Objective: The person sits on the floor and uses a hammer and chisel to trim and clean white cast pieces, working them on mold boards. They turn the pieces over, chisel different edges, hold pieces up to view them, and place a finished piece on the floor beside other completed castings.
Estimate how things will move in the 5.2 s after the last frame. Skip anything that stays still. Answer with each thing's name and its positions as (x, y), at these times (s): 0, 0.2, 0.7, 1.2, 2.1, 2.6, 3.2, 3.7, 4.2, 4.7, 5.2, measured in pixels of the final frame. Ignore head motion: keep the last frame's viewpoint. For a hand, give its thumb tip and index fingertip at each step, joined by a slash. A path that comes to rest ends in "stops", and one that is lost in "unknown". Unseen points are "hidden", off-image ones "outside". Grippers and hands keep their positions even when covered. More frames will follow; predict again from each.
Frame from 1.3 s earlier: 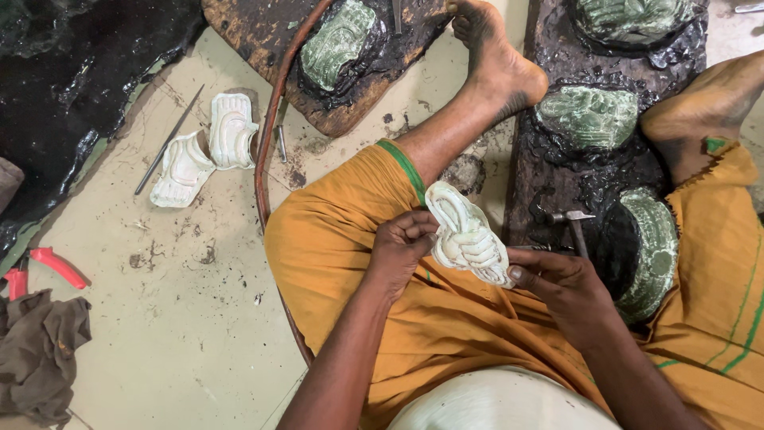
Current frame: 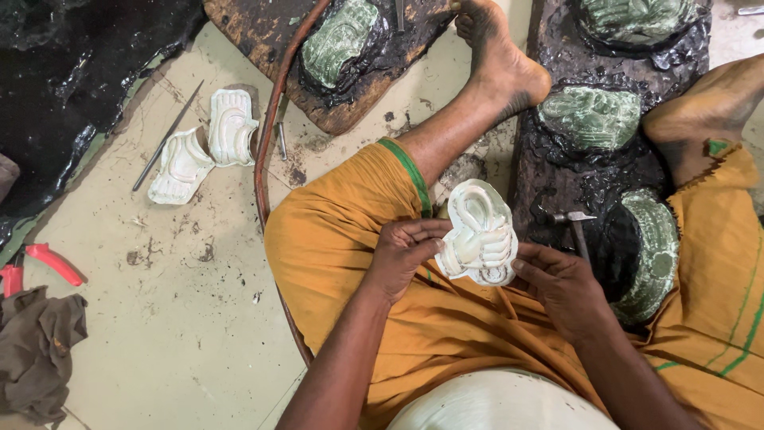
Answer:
left hand: (441, 244)/(450, 226) (442, 246)/(451, 228) (445, 252)/(453, 233) (440, 254)/(448, 236) (442, 252)/(449, 235) (444, 250)/(451, 233) (450, 253)/(457, 237) (448, 249)/(455, 234) (444, 236)/(452, 206) (445, 245)/(463, 222) (444, 247)/(457, 213)
right hand: (518, 261)/(506, 250) (518, 261)/(505, 250) (520, 261)/(508, 252) (514, 265)/(501, 256) (516, 265)/(502, 256) (518, 264)/(503, 255) (520, 263)/(505, 254) (520, 264)/(506, 254) (515, 294)/(496, 263) (491, 316)/(477, 287) (491, 315)/(477, 282)

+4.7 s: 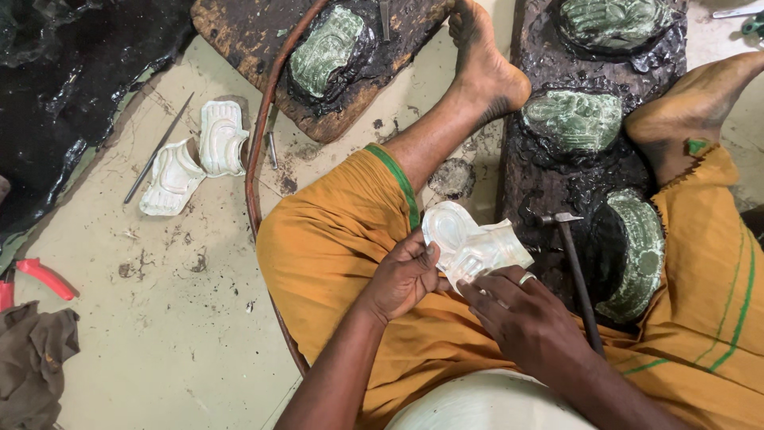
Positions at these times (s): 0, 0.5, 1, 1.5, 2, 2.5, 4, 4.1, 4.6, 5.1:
white hand-shaped cast piece: (473, 246) (472, 245) (470, 244) (472, 251) (468, 254) (468, 252) (484, 240) (484, 244) (484, 258) (485, 249)
left hand: (435, 248)/(452, 225) (434, 250)/(446, 217) (428, 235)/(444, 207) (428, 239)/(438, 207) (423, 235)/(444, 208) (423, 235)/(441, 211) (449, 247)/(439, 210) (452, 251)/(448, 219) (460, 275)/(463, 236) (461, 270)/(465, 235)
right hand: (481, 317)/(466, 289) (481, 316)/(466, 284) (484, 317)/(470, 286) (537, 261)/(540, 244) (532, 267)/(533, 249) (529, 265)/(531, 247) (521, 271)/(513, 255) (519, 271)/(509, 257) (496, 276)/(497, 259) (496, 270)/(501, 252)

